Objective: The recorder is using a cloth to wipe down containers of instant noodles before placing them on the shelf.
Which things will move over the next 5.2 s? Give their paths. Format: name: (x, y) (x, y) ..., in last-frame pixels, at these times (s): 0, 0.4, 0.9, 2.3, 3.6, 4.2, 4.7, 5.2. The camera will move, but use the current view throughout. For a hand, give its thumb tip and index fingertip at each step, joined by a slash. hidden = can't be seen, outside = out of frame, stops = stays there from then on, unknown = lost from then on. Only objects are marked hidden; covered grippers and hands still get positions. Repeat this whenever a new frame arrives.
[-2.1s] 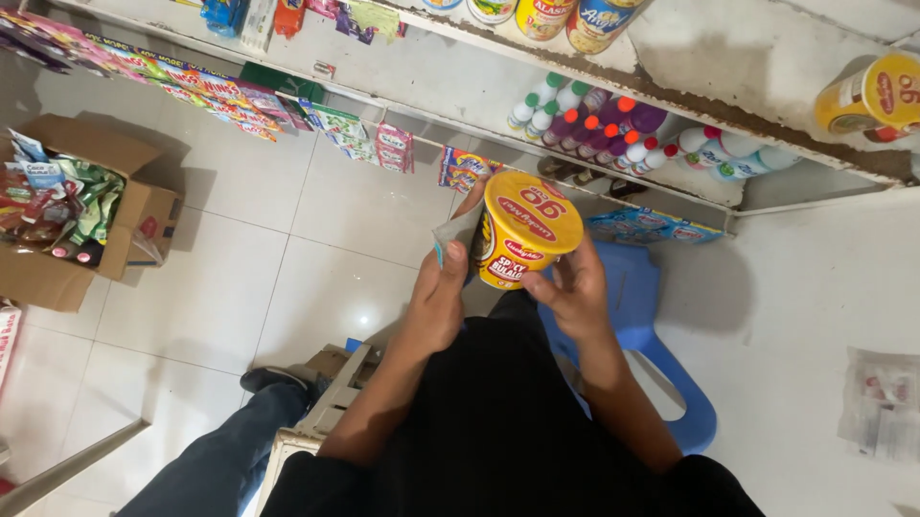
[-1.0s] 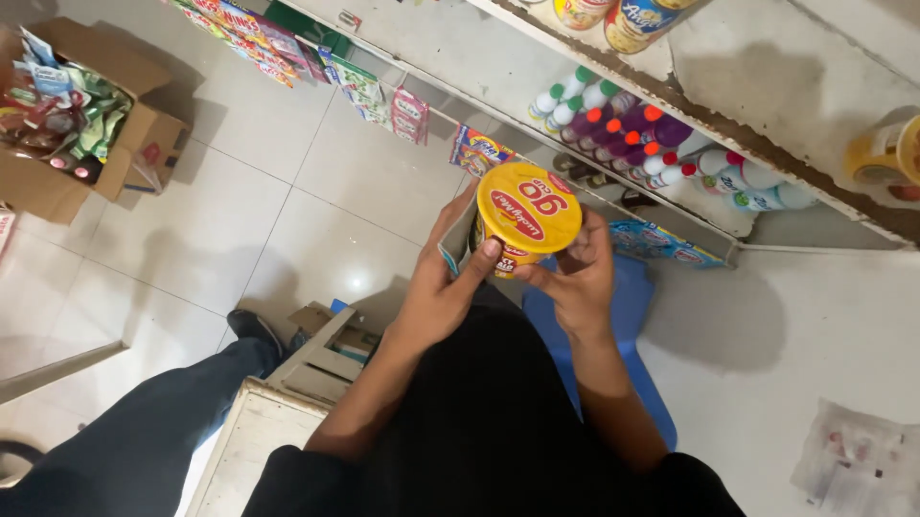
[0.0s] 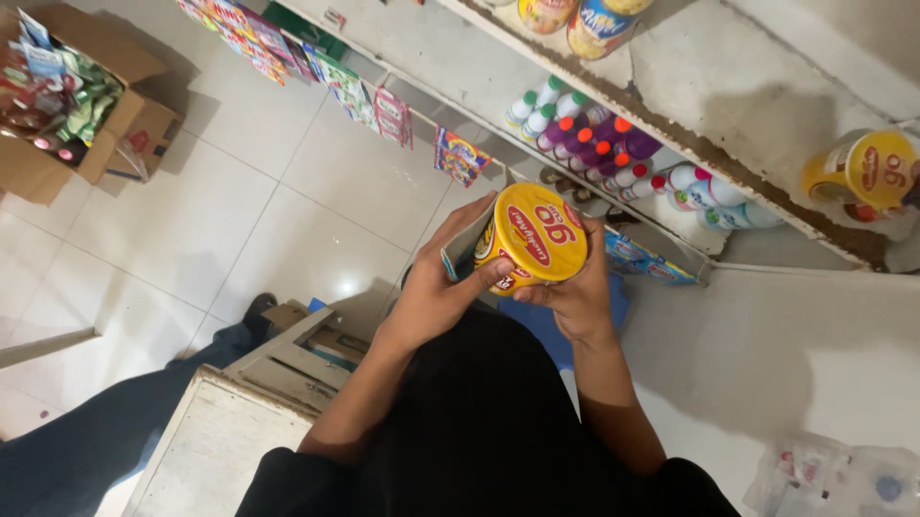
yellow instant noodle cup: (533, 238) (534, 238) (539, 231) (523, 211) (491, 207) (480, 191) (510, 188) (479, 197)
gray cloth with blue edge: (464, 247) (465, 256) (482, 237) (462, 198) (428, 180) (419, 206) (433, 181) (408, 183)
left hand: (515, 270)/(501, 200) (509, 263)/(500, 201) (486, 244)/(502, 196) (461, 219)/(476, 167) (420, 191)/(444, 140) (412, 198)/(434, 148) (428, 212)/(447, 155) (408, 193)/(439, 144)
right hand: (510, 296)/(565, 224) (509, 299)/(570, 228) (508, 286)/(561, 221) (484, 261)/(566, 216) (471, 267)/(505, 209) (452, 253)/(520, 184) (464, 238)/(533, 184) (458, 259)/(521, 186)

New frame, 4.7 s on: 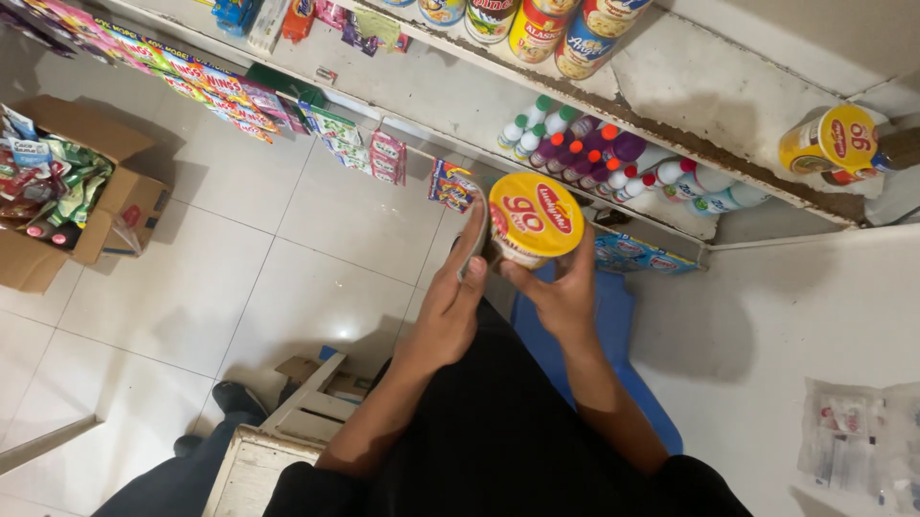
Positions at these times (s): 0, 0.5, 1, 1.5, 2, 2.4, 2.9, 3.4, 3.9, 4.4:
yellow instant noodle cup: (533, 223) (513, 237) stops
gray cloth with blue edge: (476, 230) (453, 235) (457, 241) (453, 241) (450, 243) (450, 239) stops
left hand: (479, 259)/(483, 203) (458, 245)/(476, 195) (457, 252)/(473, 204) (455, 250)/(472, 203) (452, 250)/(466, 202) (453, 247)/(465, 199) (461, 247)/(469, 200) stops
right hand: (496, 275)/(553, 217) (494, 295)/(544, 221) (494, 290)/(540, 222) (493, 288)/(539, 219) (487, 294)/(538, 219) (485, 294)/(536, 220) (486, 291)/(536, 220) stops

